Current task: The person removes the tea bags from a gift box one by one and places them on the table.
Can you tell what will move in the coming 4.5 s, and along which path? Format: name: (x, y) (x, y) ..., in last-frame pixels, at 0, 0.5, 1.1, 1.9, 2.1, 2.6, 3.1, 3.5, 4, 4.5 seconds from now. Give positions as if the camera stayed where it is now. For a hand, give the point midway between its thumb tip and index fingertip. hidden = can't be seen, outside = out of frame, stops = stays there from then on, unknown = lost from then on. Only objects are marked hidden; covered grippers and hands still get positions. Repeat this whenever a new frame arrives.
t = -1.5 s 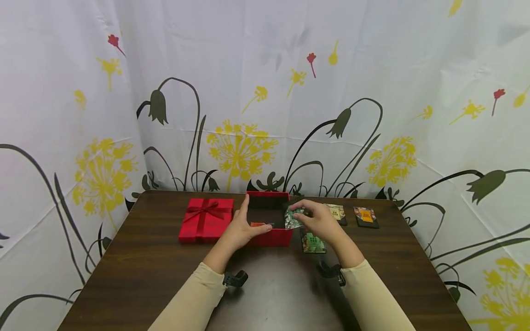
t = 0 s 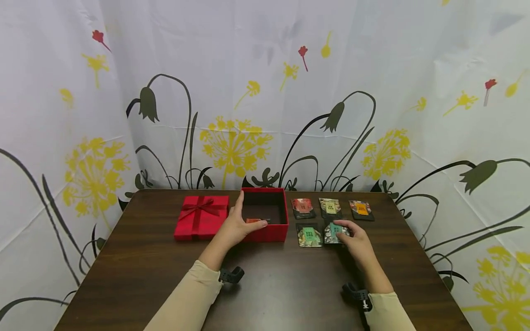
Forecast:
right hand: (323, 226) (326, 228) (323, 231) (323, 231) (323, 232) (327, 228) (334, 224) (330, 213) (306, 196) (276, 194)

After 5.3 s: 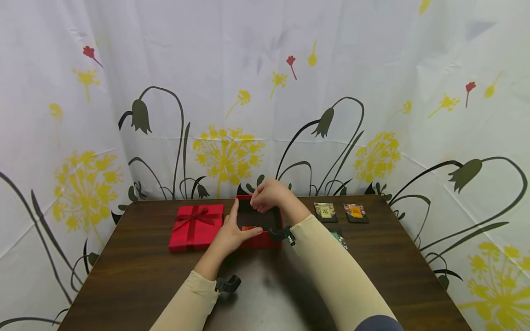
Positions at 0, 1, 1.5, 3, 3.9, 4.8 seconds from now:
red-orange tea bag: (250, 227) (250, 227) (248, 228) (249, 218) (255, 203) (290, 211)
right hand: (242, 204) (248, 217) (250, 226) (240, 211) (243, 197) (278, 206)

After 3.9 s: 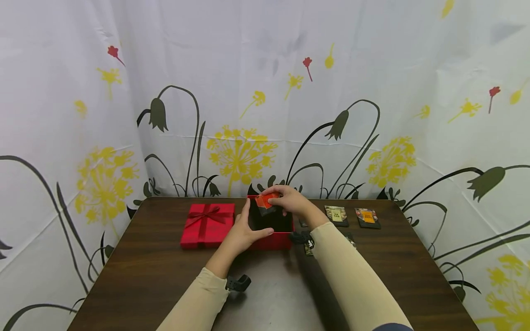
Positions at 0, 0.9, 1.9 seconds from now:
red-orange tea bag: (267, 203) (301, 212) (373, 243)
right hand: (255, 197) (290, 207) (361, 235)

